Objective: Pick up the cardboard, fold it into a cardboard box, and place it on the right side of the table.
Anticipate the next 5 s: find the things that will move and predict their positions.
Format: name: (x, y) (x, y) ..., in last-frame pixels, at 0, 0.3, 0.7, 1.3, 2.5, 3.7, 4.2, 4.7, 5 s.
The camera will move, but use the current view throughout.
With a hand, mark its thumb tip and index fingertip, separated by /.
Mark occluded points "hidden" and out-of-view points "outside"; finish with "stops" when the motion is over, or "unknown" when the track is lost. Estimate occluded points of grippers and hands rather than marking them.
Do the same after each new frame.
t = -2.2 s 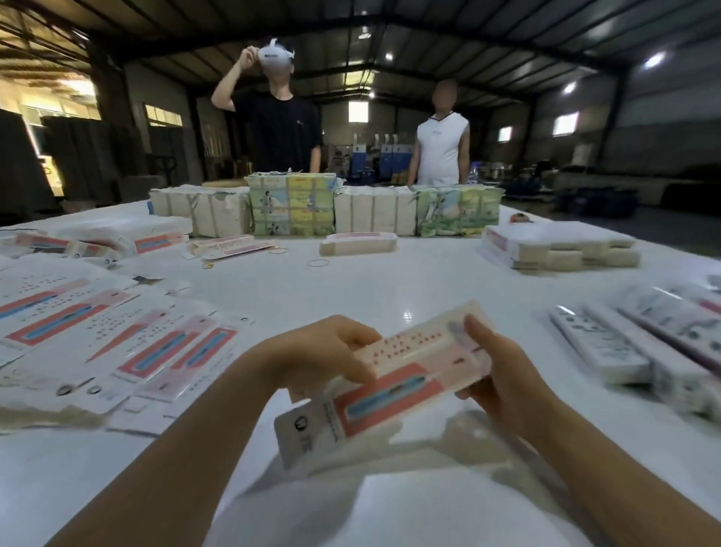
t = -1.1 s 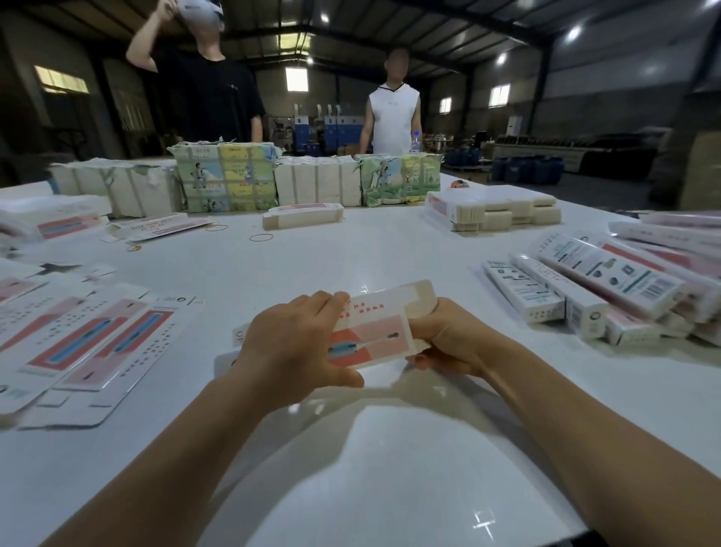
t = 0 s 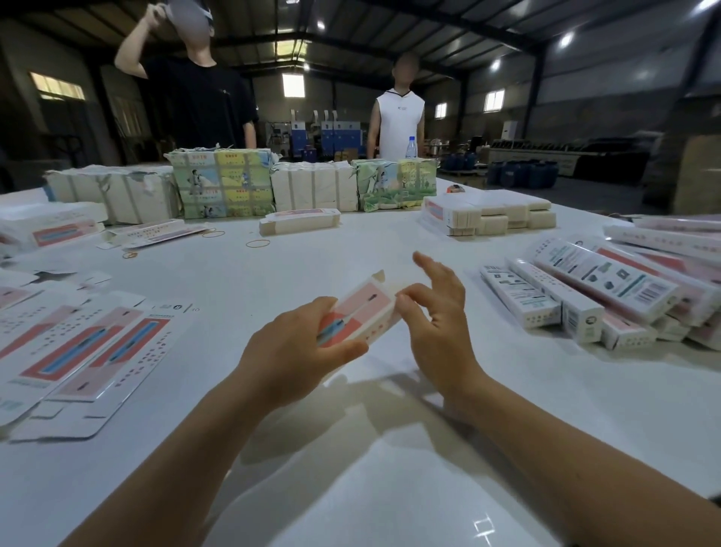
pink and white cardboard box: (347, 321) (355, 324) (353, 316) (341, 329) (340, 331) (684, 238) (630, 243) stops
left hand: (369, 340)/(350, 308) (374, 344)/(352, 308) (377, 335)/(351, 304) (371, 335)/(346, 305) (369, 339)/(337, 282) unknown
right hand: (398, 291)/(383, 308) (404, 300)/(400, 276) (396, 295)/(410, 255) (384, 294)/(374, 283) (393, 300)/(371, 313) (678, 263)/(670, 240) (406, 329)/(401, 334) unknown

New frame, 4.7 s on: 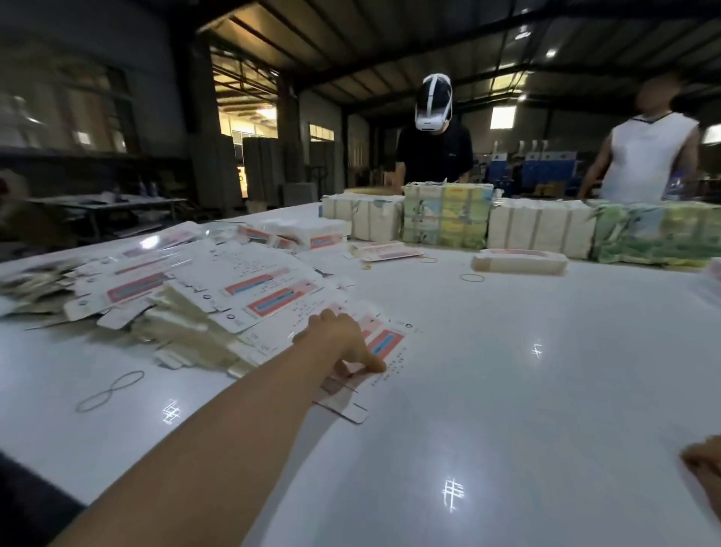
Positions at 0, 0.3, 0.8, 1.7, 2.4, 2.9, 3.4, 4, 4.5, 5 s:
pink and white cardboard box: hidden hidden hidden (696, 452) (679, 453) (662, 416) (699, 441) (689, 438) (682, 453) (685, 454)

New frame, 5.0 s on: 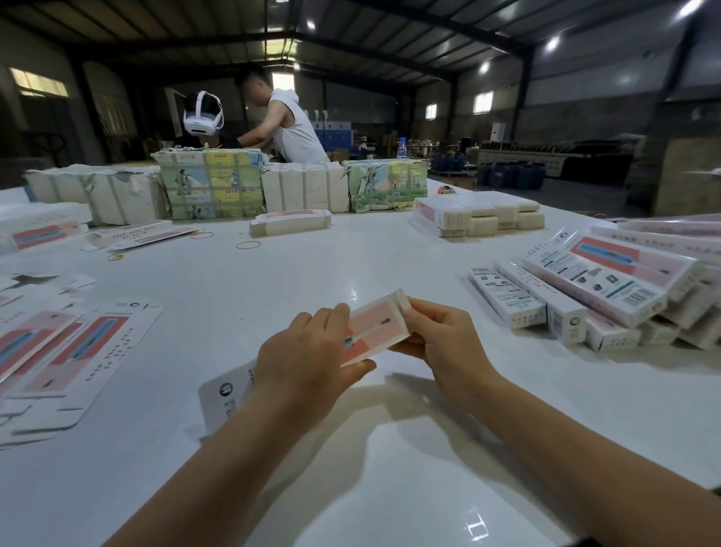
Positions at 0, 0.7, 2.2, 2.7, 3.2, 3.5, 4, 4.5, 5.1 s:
pink and white cardboard box: (347, 342) (361, 339) (587, 258) stops
pink and white cardboard box: hidden hidden hidden hidden hidden (50, 327) (346, 356) (343, 323) (334, 348)
left hand: (377, 350)/(349, 295) (372, 390)/(337, 345) (353, 359)/(353, 359) unknown
right hand: (396, 297)/(375, 304) (398, 325)/(387, 338) (432, 310)/(419, 303) unknown

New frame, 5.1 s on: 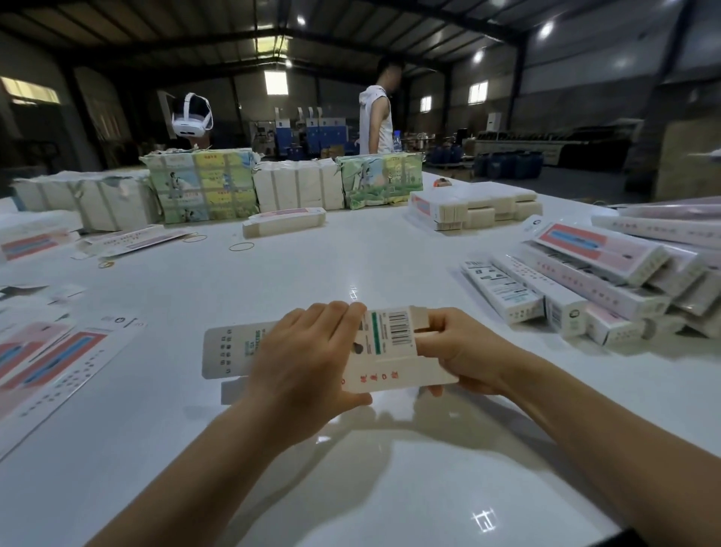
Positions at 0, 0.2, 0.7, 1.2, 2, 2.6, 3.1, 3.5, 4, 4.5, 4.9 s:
pink and white cardboard box: (332, 352) (337, 358) (299, 355) (303, 348) (316, 359) (323, 371) (316, 371) (304, 363) (295, 346) (297, 347) (299, 351)
left hand: (365, 406)/(352, 315) (350, 402)/(349, 355) (321, 352)/(321, 334) (364, 335)/(329, 273) (389, 342)/(353, 275) (382, 375)/(346, 322) (390, 345)/(358, 282) (375, 344)/(347, 283) (340, 359)/(333, 304) (338, 353)/(334, 298) (342, 349)/(339, 295)
right hand: (395, 355)/(376, 346) (397, 354)/(401, 364) (410, 304)/(407, 288) (395, 314)/(408, 268) (398, 309)/(394, 269) (391, 315)/(400, 285) (398, 311)/(412, 259) (395, 297)/(384, 305) (385, 310)/(391, 312) (392, 314)/(375, 303) (400, 309)/(368, 311)

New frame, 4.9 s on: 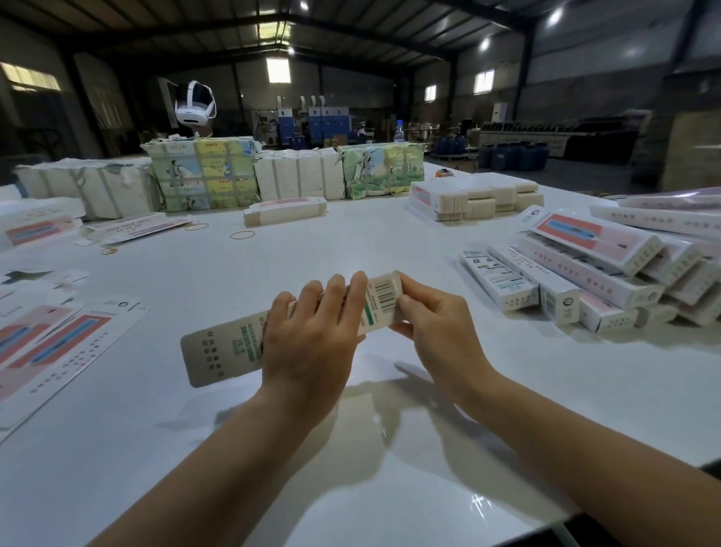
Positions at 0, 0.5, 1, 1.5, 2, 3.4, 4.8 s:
pink and white cardboard box: (299, 329) (302, 348) (288, 334) (427, 219) (677, 201) hidden (641, 216)
pink and white cardboard box: hidden hidden hidden hidden hidden (146, 282) (309, 327)
left hand: (341, 329)/(339, 276) (363, 352)/(338, 289) (334, 344)/(323, 287) (323, 312)/(317, 282) (333, 356)/(348, 344) (125, 297)/(127, 286) (335, 363)/(319, 319)
right hand: (398, 290)/(366, 290) (393, 301)/(376, 281) (364, 321)/(364, 271) (448, 255)/(441, 221) (693, 211)/(683, 193) (366, 338)/(356, 340) (377, 333)/(373, 340)

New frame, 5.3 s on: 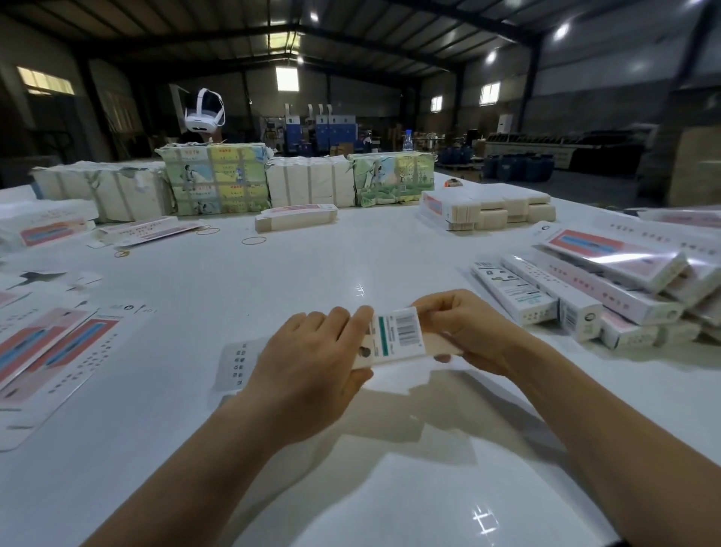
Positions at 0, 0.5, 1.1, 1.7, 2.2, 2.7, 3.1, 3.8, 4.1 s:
pink and white cardboard box: (338, 347) (312, 329) (325, 341) (330, 340) (317, 346) (317, 349) (311, 353) (313, 350) (316, 354)
left hand: (365, 367)/(356, 312) (350, 335)/(316, 291) (369, 348)/(335, 301) (365, 360)/(330, 303) (357, 357)/(324, 295) (353, 359)/(330, 294) (346, 363)/(334, 294) (350, 364)/(332, 295) (358, 371)/(340, 300)
right hand: (408, 321)/(393, 323) (399, 293)/(401, 263) (413, 287)/(403, 275) (407, 291)/(398, 280) (405, 275)/(383, 288) (406, 294)/(392, 290) (409, 305)/(392, 311) (405, 287)/(388, 294) (414, 286)/(400, 296)

